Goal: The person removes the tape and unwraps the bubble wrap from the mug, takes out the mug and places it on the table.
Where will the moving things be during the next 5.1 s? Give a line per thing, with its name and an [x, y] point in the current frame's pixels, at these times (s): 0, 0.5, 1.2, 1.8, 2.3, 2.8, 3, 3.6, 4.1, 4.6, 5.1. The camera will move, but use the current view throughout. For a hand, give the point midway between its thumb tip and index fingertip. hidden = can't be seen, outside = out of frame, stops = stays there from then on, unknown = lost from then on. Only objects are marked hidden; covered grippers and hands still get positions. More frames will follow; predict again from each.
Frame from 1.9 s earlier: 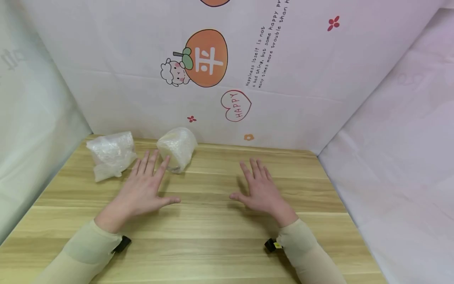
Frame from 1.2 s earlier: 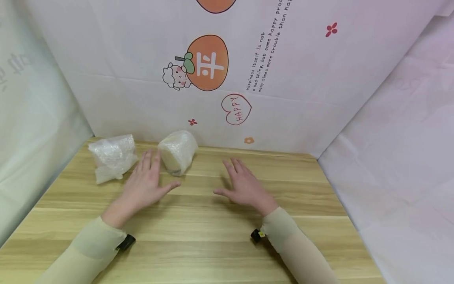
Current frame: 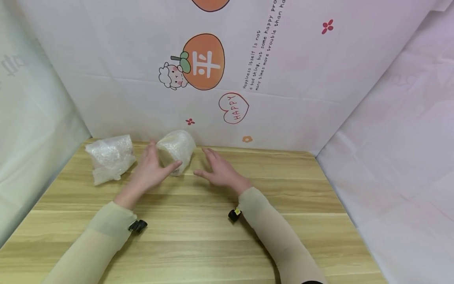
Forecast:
bubble-wrapped cream mug: [177, 151] [177, 151] [177, 151] [176, 150] [177, 152] [181, 155] [184, 157] [191, 162] [198, 168] [204, 174] [209, 179]
left hand: [170, 149] [171, 147] [170, 146] [170, 146] [170, 146] [173, 148] [174, 148] [182, 153] [190, 158] [195, 163] [200, 167]
right hand: [203, 158] [200, 150] [197, 142] [193, 142] [196, 146] [200, 151] [203, 153] [213, 161] [221, 169] [227, 177] [231, 182]

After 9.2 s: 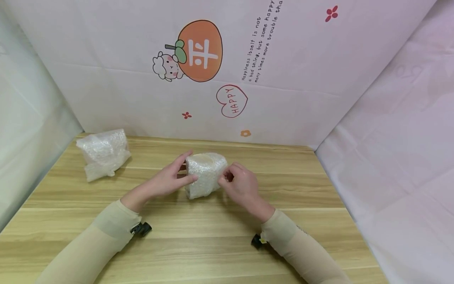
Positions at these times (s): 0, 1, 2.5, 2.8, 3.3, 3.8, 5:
bubble-wrapped cream mug: [206, 174] [204, 174] [210, 193] stops

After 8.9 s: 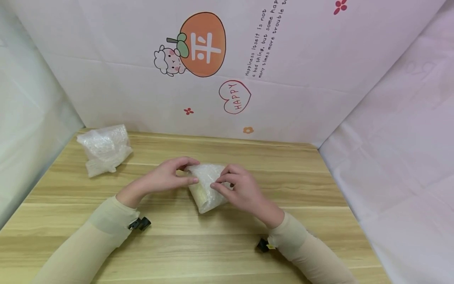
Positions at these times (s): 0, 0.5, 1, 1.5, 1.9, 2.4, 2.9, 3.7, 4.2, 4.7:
left hand: [203, 172] [204, 173] [204, 174] [206, 173] [207, 175] [208, 175] [211, 179] [213, 184] stops

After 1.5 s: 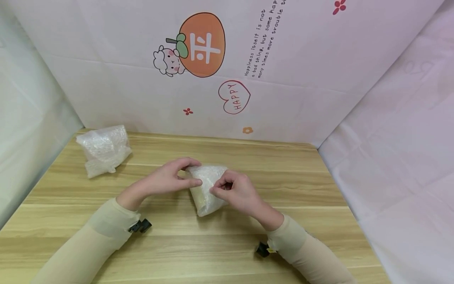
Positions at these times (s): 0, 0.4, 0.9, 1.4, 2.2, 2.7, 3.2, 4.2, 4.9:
bubble-wrapped cream mug: [209, 189] [209, 189] [209, 189] [207, 190] [207, 191] [206, 191] [205, 190] [201, 186] [202, 186]
piece of clear tape: hidden hidden hidden hidden hidden hidden [213, 192] [215, 189] [235, 177]
left hand: [205, 174] [207, 175] [208, 176] [211, 179] [212, 184] [212, 185] [209, 183] [202, 178] [201, 178]
right hand: [218, 192] [218, 192] [217, 193] [220, 193] [219, 194] [219, 195] [220, 192] [223, 190] [240, 171]

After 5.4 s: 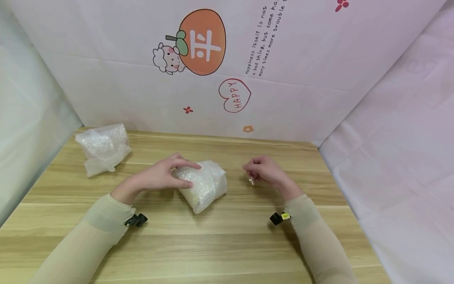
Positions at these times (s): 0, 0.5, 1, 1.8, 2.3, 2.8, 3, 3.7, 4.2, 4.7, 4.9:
right hand: [250, 171] [255, 178] [257, 179] [259, 178] [255, 173] [230, 176] [223, 181] [218, 185] [219, 184] stops

